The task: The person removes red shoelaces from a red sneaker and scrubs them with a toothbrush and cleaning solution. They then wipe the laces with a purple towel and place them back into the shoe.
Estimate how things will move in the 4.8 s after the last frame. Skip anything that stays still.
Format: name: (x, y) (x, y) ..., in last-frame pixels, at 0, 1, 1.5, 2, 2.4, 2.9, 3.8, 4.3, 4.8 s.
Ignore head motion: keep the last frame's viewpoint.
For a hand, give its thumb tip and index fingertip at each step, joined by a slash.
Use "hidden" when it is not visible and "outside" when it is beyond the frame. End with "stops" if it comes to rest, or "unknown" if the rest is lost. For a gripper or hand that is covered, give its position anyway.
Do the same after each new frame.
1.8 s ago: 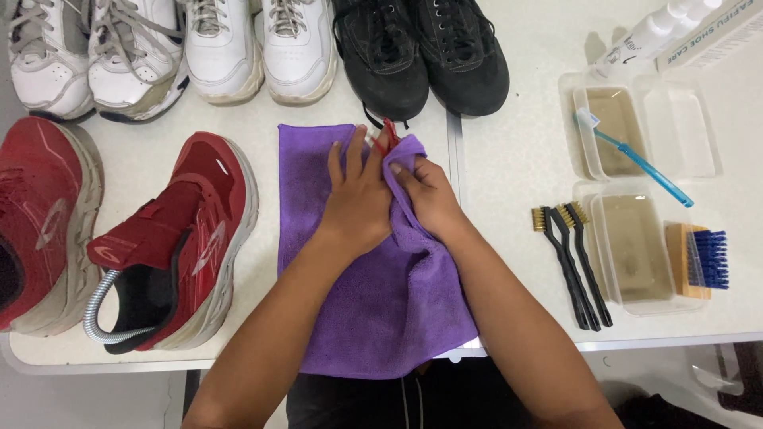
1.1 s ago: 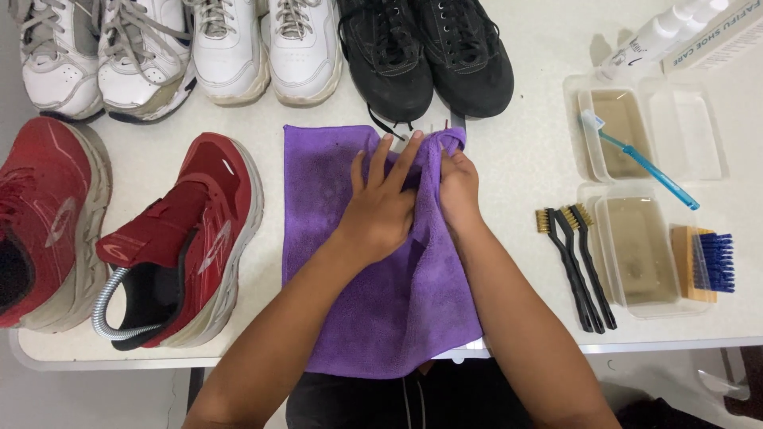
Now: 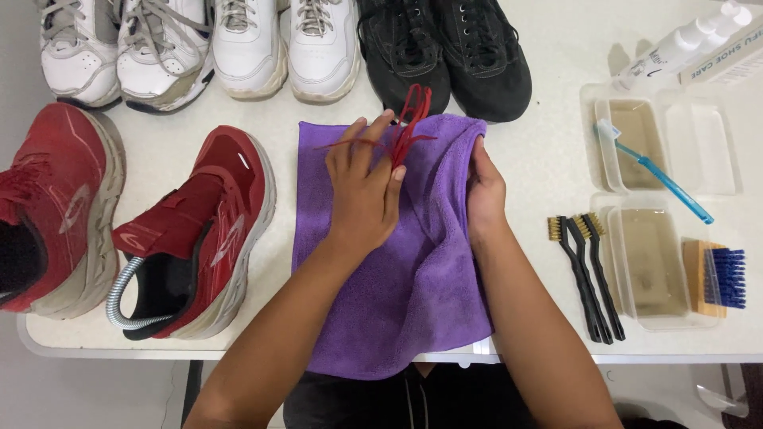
red shoelace: (405, 131) (417, 134) (328, 122) (409, 149) (400, 163) (445, 144) (435, 148) (451, 187) (398, 139)
purple towel: (391, 253) (394, 252) (395, 250) (396, 255) (393, 258) (389, 258) (391, 256) (398, 247) (409, 243)
left hand: (400, 164)/(396, 169) (410, 169)/(402, 166) (341, 142)/(351, 163) (414, 183)/(405, 188) (406, 205)/(404, 206) (412, 200)/(409, 202) (414, 207)/(414, 207) (432, 223)/(424, 224) (397, 174)/(388, 180)
right hand: (480, 142)/(450, 131) (479, 155)/(447, 147) (461, 154)/(430, 145) (441, 191)/(414, 183) (407, 184)/(407, 187) (431, 157)/(430, 170) (428, 158)/(418, 168) (478, 138)/(473, 135) (447, 182)/(495, 168)

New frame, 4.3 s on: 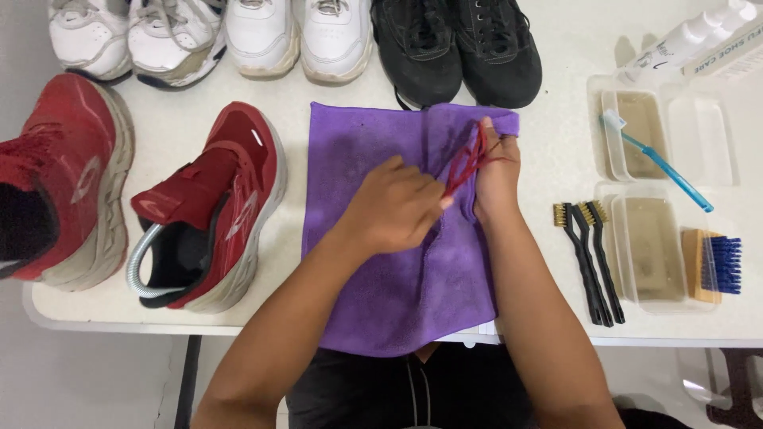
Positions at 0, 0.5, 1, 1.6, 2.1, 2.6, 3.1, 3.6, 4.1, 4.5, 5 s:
red shoelace: (465, 167) (410, 122) (408, 125) (405, 126) (437, 141) (431, 184) (435, 182) (440, 179) (439, 184) (464, 191) (462, 238)
purple towel: (403, 232) (414, 229) (429, 231) stops
red sneaker without laces: (215, 211) (215, 211) (215, 211) (215, 211) (215, 211) (215, 211) (215, 211) (210, 204) (204, 209) (297, 181) (424, 204)
left hand: (447, 201)/(436, 203) (411, 155)/(400, 161) (407, 151)/(397, 153) (396, 145)/(389, 160) (426, 167)/(413, 179) (427, 187)/(418, 192) (426, 188)/(406, 183) (294, 234)/(225, 224) (245, 238)/(178, 244) (310, 223)/(252, 195) (398, 218)/(388, 176)
right hand: (488, 124)/(483, 122) (457, 166)/(503, 154) (547, 200)/(570, 202) (481, 288)/(529, 246) (450, 226)/(471, 180) (438, 183)/(427, 159) (467, 181)/(451, 182) (462, 181)/(452, 183) (457, 181)/(455, 192) (484, 182)/(467, 186) (478, 232)/(462, 221)

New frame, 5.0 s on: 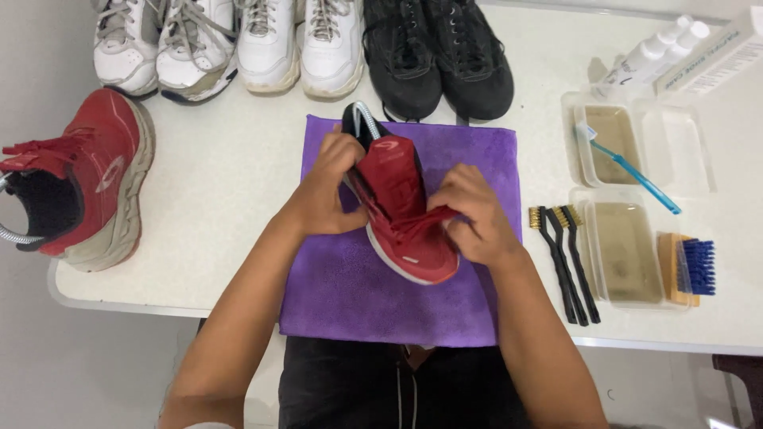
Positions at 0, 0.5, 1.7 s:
red shoelace: (423, 223) (394, 244) (388, 253)
left hand: (373, 210)/(363, 171) (365, 190)/(359, 170) (336, 160)/(344, 146)
right hand: (442, 221)/(428, 212) (405, 251)/(412, 216) (491, 213)/(514, 179)

